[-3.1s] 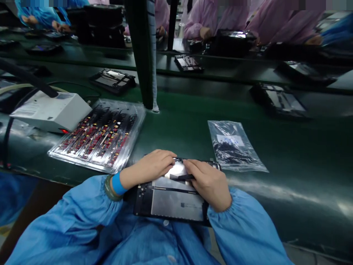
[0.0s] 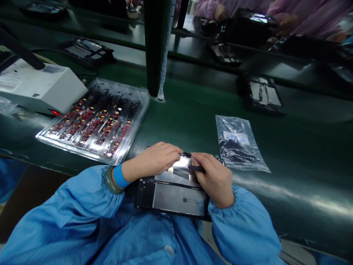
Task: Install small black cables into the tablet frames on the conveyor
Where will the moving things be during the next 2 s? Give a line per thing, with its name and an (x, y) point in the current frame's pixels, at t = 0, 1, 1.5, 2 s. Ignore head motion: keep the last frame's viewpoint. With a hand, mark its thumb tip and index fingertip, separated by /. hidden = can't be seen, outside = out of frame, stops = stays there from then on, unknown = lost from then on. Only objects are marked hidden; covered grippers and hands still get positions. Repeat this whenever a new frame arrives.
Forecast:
black pen-like stick tool: (196, 169) (189, 174) (196, 182) (198, 180)
left hand: (176, 161)/(177, 162) (176, 164)/(181, 163) (174, 163)/(187, 160) (174, 162)/(187, 160)
right hand: (195, 161)/(191, 156) (195, 167)/(190, 160) (208, 174)/(197, 166) (206, 170)/(199, 164)

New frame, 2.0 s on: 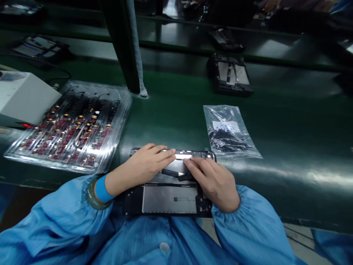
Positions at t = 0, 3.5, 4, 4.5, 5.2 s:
black tablet frame with silver panel: (169, 183) (213, 73) (144, 59) (94, 36) (94, 36)
black pen-like stick tool: (186, 177) (238, 93) (203, 86) (172, 80) (158, 45)
small black cable with connectors: hidden hidden (90, 123) (97, 121) (141, 139)
left hand: (161, 162)/(175, 158) (94, 125)/(88, 120) (90, 126)/(91, 123) (89, 129)/(95, 128) (135, 142)/(141, 151)
right hand: (194, 166)/(186, 161) (247, 74)/(235, 78) (165, 62)/(164, 66) (160, 82)/(160, 84) (145, 48)/(150, 48)

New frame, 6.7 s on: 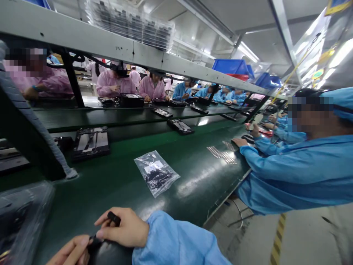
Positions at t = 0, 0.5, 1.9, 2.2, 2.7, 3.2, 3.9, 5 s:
black pen-like stick tool: (114, 218) (109, 227) (98, 252) (93, 255) (97, 252) (104, 245) (106, 243) hidden
small black cable with connectors: (94, 240) (85, 243) (81, 247) (84, 234) (88, 239) (89, 240) (90, 238) (100, 236)
right hand: (90, 242)/(93, 224) (95, 241)/(89, 237) (96, 240)/(87, 241) (99, 238)/(93, 236) (101, 242)/(100, 238) (103, 242)/(101, 237) (108, 240)/(102, 239) unknown

